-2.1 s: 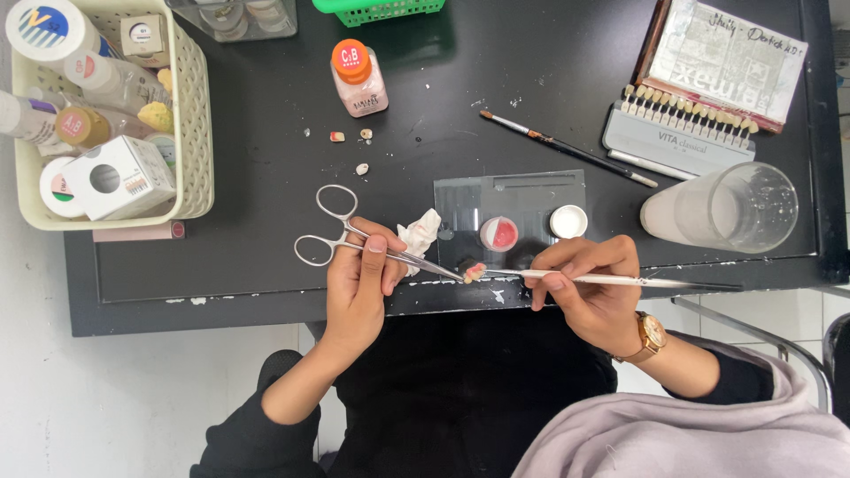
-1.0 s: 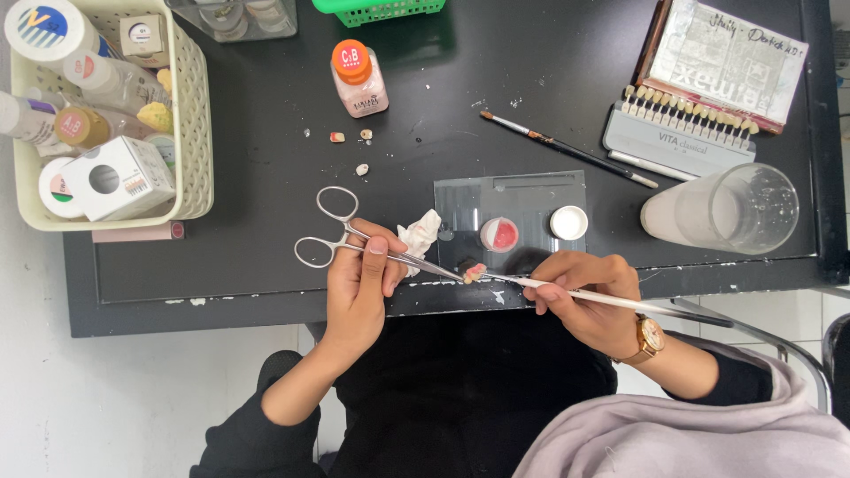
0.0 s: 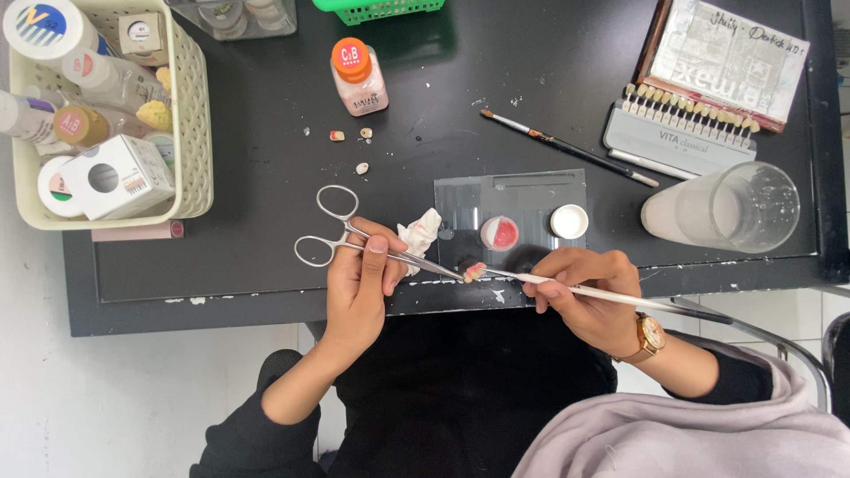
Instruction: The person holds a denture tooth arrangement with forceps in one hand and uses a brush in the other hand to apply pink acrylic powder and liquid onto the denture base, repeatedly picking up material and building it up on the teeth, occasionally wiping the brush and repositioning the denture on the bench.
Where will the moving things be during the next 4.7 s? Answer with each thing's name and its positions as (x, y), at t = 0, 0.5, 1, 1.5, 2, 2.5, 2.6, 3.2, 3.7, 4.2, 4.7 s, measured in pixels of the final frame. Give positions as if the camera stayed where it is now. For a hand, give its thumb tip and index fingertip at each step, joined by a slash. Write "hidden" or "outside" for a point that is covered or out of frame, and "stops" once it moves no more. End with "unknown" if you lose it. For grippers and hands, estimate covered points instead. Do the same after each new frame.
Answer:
metal forceps: (372, 246) (371, 245) (371, 244) (362, 273) (358, 275) (358, 264) (357, 263) (351, 264) (372, 252) (370, 246) (370, 245)
pink and ivory denture piece: (474, 271) (473, 272) (474, 271) (469, 319) (467, 318) (464, 304) (464, 302) (460, 300) (481, 283) (475, 274) (475, 275)
white-handled brush: (604, 295) (605, 293) (609, 275) (521, 307) (474, 288) (469, 286) (468, 286) (514, 289) (594, 285) (628, 280) (622, 289)
left hand: (377, 240)/(396, 252) (376, 240)/(396, 252) (376, 241)/(395, 253) (357, 260)/(383, 279) (349, 260)/(377, 281) (349, 251)/(376, 269) (348, 248)/(376, 266) (339, 251)/(366, 270) (367, 244)/(393, 258) stops
right hand: (546, 283)/(559, 275) (550, 282)/(570, 269) (573, 270)/(590, 257) (501, 307)/(512, 295) (479, 309)/(460, 279) (467, 314)/(449, 281) (467, 315)/(446, 286) (509, 318)/(495, 278) (577, 284)/(588, 267) (573, 273)/(603, 260) (556, 279)/(587, 268)

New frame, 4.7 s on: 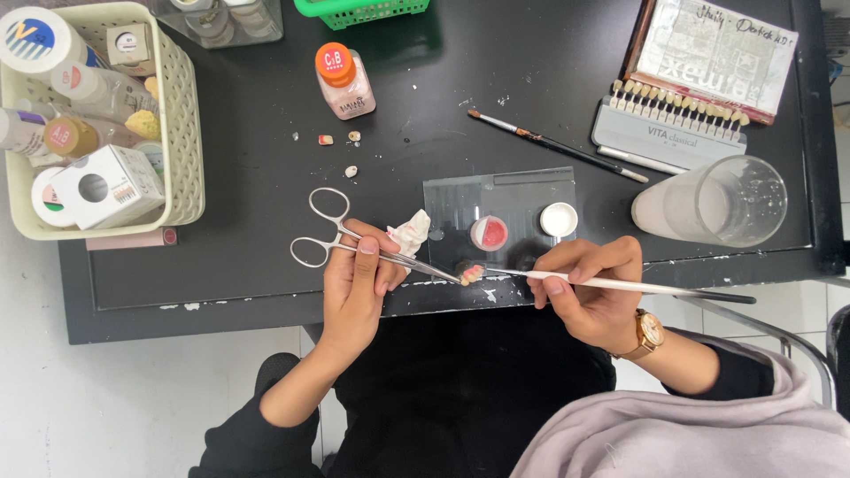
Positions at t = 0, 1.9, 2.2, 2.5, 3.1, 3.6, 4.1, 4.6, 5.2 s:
right hand: (552, 277)/(582, 265) (555, 280)/(584, 267) (554, 280)/(582, 267) (553, 280)/(580, 266) (551, 279)/(578, 268) (551, 278)/(579, 267) (556, 254)/(587, 245) (539, 255)/(566, 248) (566, 267)/(594, 258)

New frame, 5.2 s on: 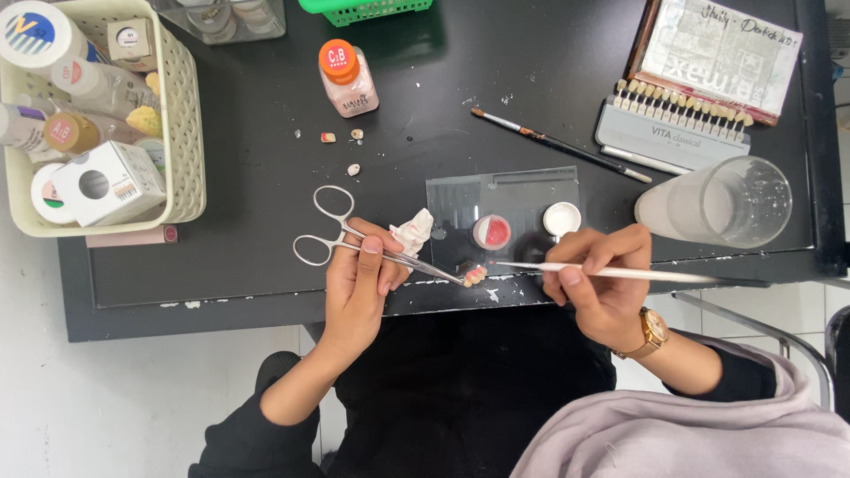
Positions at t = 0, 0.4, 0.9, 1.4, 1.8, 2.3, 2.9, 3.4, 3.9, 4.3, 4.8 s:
white-handled brush: (628, 274) (616, 285) (616, 284) (613, 284) (617, 282) (618, 281) (619, 280) (626, 280) (622, 281) (628, 280) (620, 281)
right hand: (568, 267)/(596, 258) (551, 276)/(578, 265) (553, 277)/(579, 266) (550, 277)/(577, 266) (554, 275)/(579, 264) (555, 273)/(581, 264) (556, 273)/(582, 265) (559, 273)/(588, 263) (558, 275)/(584, 264) (565, 274)/(592, 264) (557, 274)/(583, 265)

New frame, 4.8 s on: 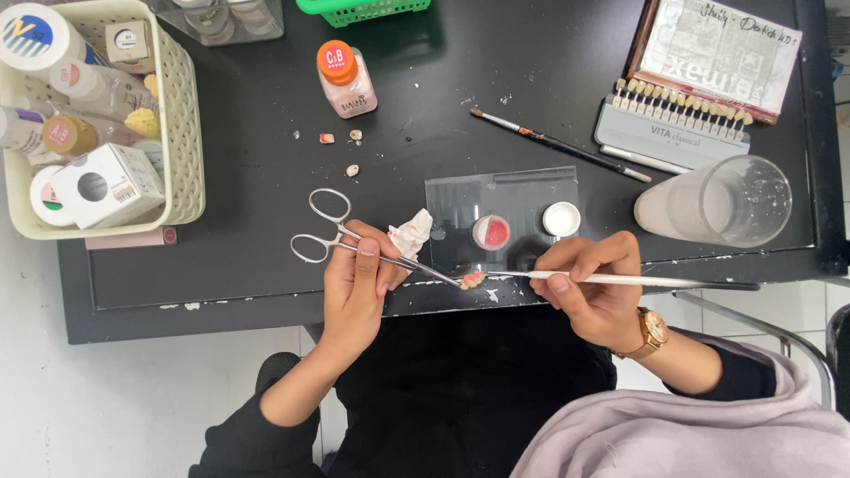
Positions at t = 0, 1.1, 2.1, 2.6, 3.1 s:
pink and ivory denture piece: (471, 279) (470, 286) (468, 299) (473, 292) (474, 285)
left hand: (365, 242)/(389, 257) (348, 237)/(378, 262) (356, 239)/(387, 262) (365, 236)/(392, 256) (369, 240)/(395, 256)
right hand: (557, 274)/(582, 265) (580, 277)/(582, 260) (570, 276)/(591, 267) (574, 270)/(601, 258) (570, 277)/(598, 268)

